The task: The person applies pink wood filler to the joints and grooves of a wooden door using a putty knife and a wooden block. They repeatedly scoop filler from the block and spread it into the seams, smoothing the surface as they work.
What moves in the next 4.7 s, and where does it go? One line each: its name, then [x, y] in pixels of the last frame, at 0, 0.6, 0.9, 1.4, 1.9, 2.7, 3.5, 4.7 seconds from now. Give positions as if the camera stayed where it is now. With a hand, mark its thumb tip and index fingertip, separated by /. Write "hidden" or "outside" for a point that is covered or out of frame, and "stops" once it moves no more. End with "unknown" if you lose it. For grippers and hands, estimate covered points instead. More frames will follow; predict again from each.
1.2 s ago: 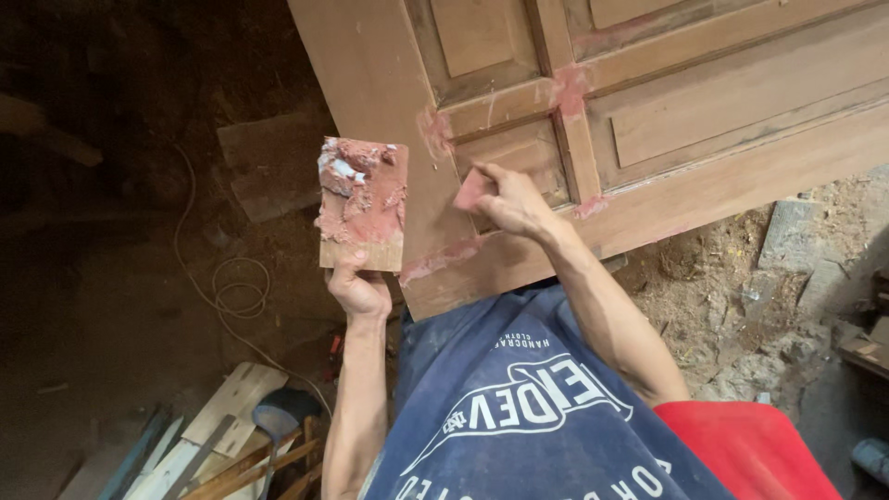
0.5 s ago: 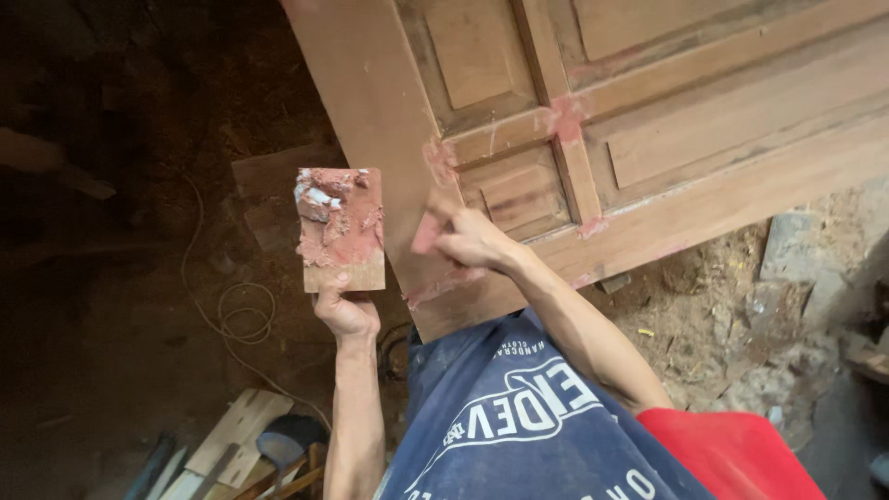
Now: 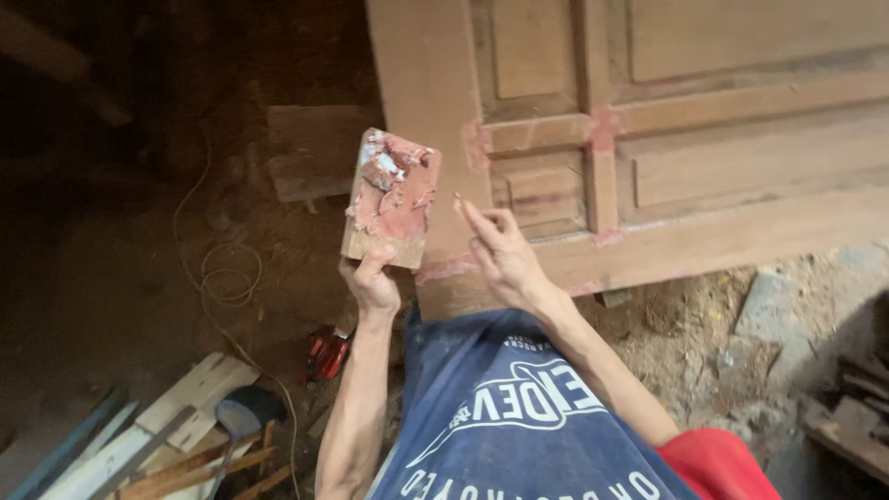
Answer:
wooden block with pink filler: [392, 199] [400, 196] [363, 188] [316, 205] [326, 254] [394, 388] [300, 303] [264, 278]
pink-stained putty knife: [464, 210] [474, 234] [478, 154] [475, 155] [439, 277] [490, 328] [369, 332] [419, 281]
left hand: [384, 252]/[371, 221] [397, 251]/[376, 215] [360, 241]/[344, 209] [317, 261]/[300, 234] [334, 305]/[333, 297] [408, 431]/[378, 403] [286, 355]/[276, 309] [245, 328]/[239, 290]
right hand: [475, 239]/[465, 201] [478, 254]/[471, 229] [478, 185]/[479, 155] [466, 166]/[480, 175] [449, 301]/[437, 280] [502, 352]/[483, 334] [390, 355]/[374, 337] [437, 310]/[425, 289]

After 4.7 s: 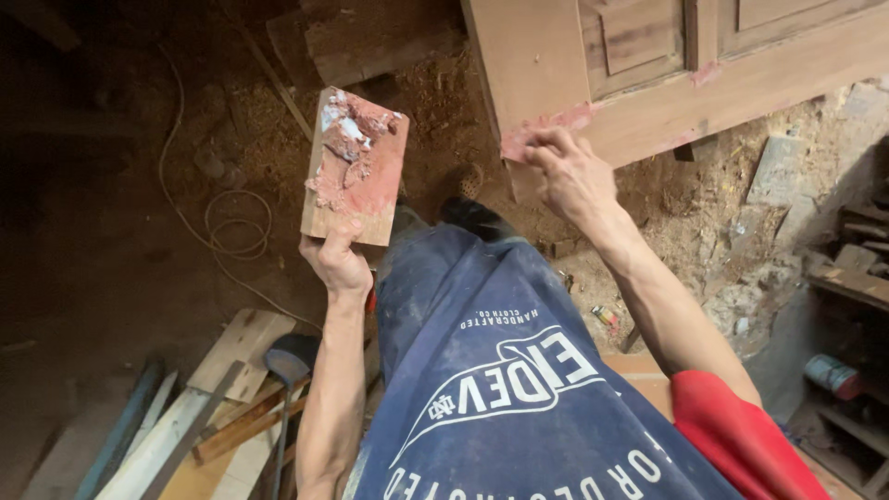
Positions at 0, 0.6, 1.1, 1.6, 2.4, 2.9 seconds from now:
wooden block with pink filler: [356, 167] [362, 178] [374, 177] [409, 171] [411, 151] [417, 101]
pink-stained putty knife: [521, 149] [493, 183] [502, 209] [595, 177] [571, 126] [563, 154]
left hand: [350, 225]/[328, 187] [350, 228]/[331, 189] [361, 229]/[339, 181] [394, 224]/[371, 171] [394, 193]/[377, 143] [396, 145]/[386, 95]
right hand: [547, 178]/[529, 156] [485, 186]/[494, 193] [497, 201]/[504, 200] [587, 186]/[615, 164] [576, 150]/[560, 143] [564, 168]/[562, 163]

